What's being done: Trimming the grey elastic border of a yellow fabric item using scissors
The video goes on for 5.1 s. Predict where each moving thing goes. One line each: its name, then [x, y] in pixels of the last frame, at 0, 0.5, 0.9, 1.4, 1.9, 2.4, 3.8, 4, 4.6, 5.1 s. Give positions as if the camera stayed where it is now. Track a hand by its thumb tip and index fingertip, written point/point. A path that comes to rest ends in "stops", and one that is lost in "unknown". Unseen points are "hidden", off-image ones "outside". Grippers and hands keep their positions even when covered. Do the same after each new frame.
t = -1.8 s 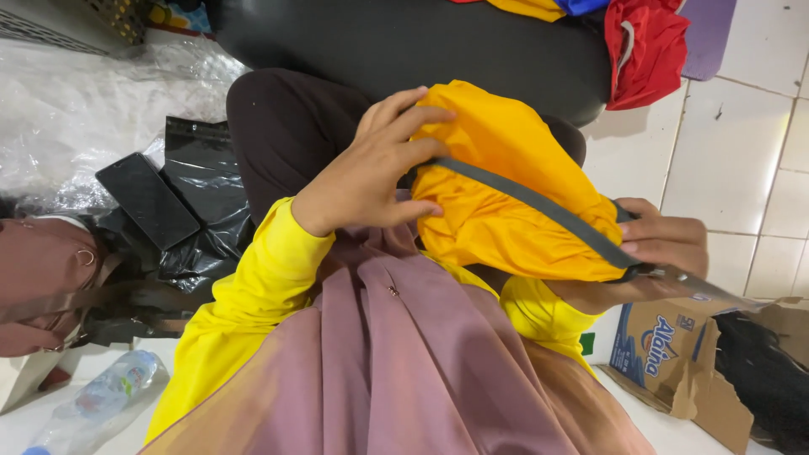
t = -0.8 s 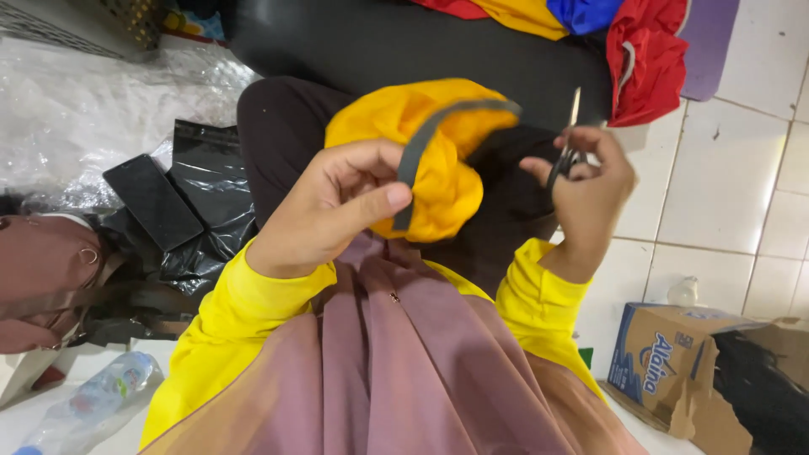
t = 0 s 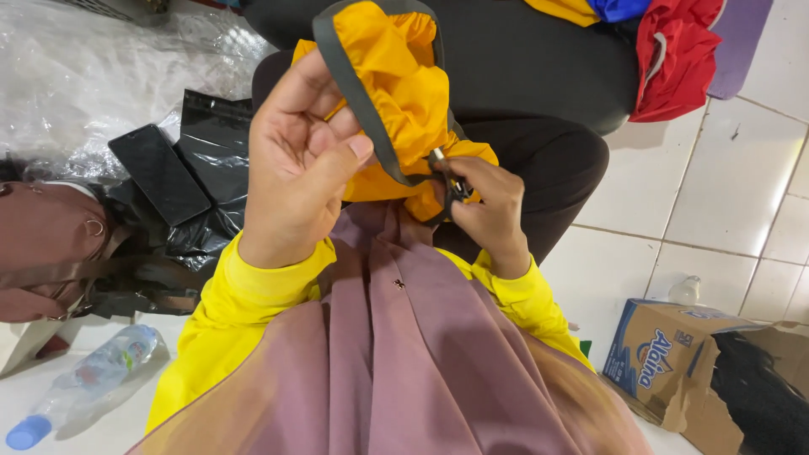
yellow fabric cover with grey elastic border: [392, 101] [413, 102] [469, 133] [470, 144] [442, 137] [423, 115] [436, 91] [438, 90] [425, 88] [428, 92]
black-handled scissors: [453, 179] [567, 217] [568, 207] [549, 221] [531, 222] [512, 235] [499, 218] [499, 216] stops
left hand: [371, 133]/[351, 42] [338, 91]/[265, 14] [481, 173]/[450, 109] [520, 219]/[518, 201] [484, 183]/[495, 155] [492, 182]/[477, 98] [468, 176]/[483, 106] [477, 182]/[486, 110] [473, 189]/[477, 110] [479, 192]/[483, 114]
right hand: [438, 174]/[441, 168] [540, 183]/[563, 191] [552, 169]/[569, 184] [517, 194]/[546, 202] [481, 205]/[510, 197] [489, 211]/[502, 209] [459, 234]/[508, 203] [463, 229]/[509, 202] [477, 210]/[503, 199] [482, 213]/[507, 197]

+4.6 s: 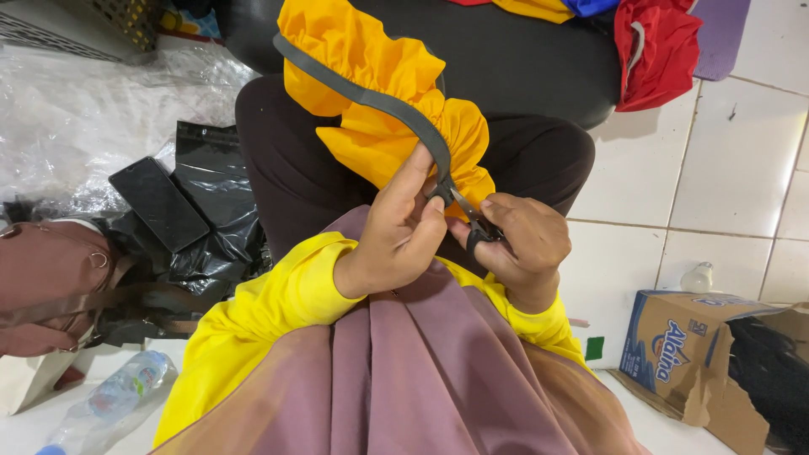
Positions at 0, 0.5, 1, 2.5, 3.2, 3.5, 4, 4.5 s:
yellow fabric cover with grey elastic border: [386, 107] [387, 110] [383, 113] [411, 110] [397, 101] [404, 110] [388, 107] [371, 114]
black-handled scissors: [475, 221] [474, 218] [475, 223] [479, 227] [469, 223] [472, 223] [477, 220] [496, 215]
left hand: [445, 199]/[437, 123] [451, 202]/[444, 126] [445, 213]/[453, 148] [445, 195]/[424, 103] [442, 197]/[419, 111] [443, 199]/[422, 115] [450, 200]/[426, 117] [396, 165]/[347, 89]
right hand: [454, 219]/[478, 206] [459, 222]/[481, 204] [470, 226]/[481, 212] [447, 242]/[487, 213] [443, 228]/[475, 208] [450, 225]/[480, 210] [458, 218]/[483, 212] [449, 220]/[482, 197]

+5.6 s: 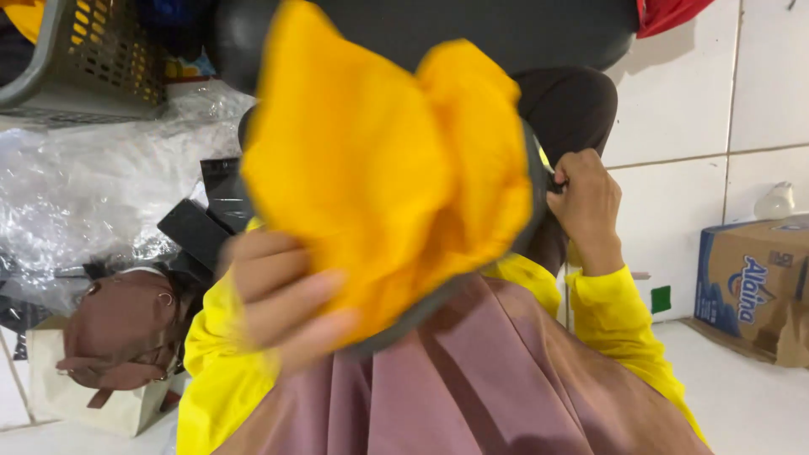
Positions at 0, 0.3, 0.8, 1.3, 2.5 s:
yellow fabric cover with grey elastic border: [386, 183] [401, 138] [400, 130] [408, 131] [438, 1]
black-handled scissors: [554, 185] [573, 181] hidden hidden hidden
left hand: [380, 251]/[391, 255] [424, 149]/[446, 140] [381, 133]/[399, 107] [431, 133]/[455, 119] [297, 70]/[273, 40]
right hand: [545, 189]/[566, 187] [548, 192]/[587, 197] [583, 192]/[587, 193] [583, 190]/[581, 186] [572, 33]/[570, 25]

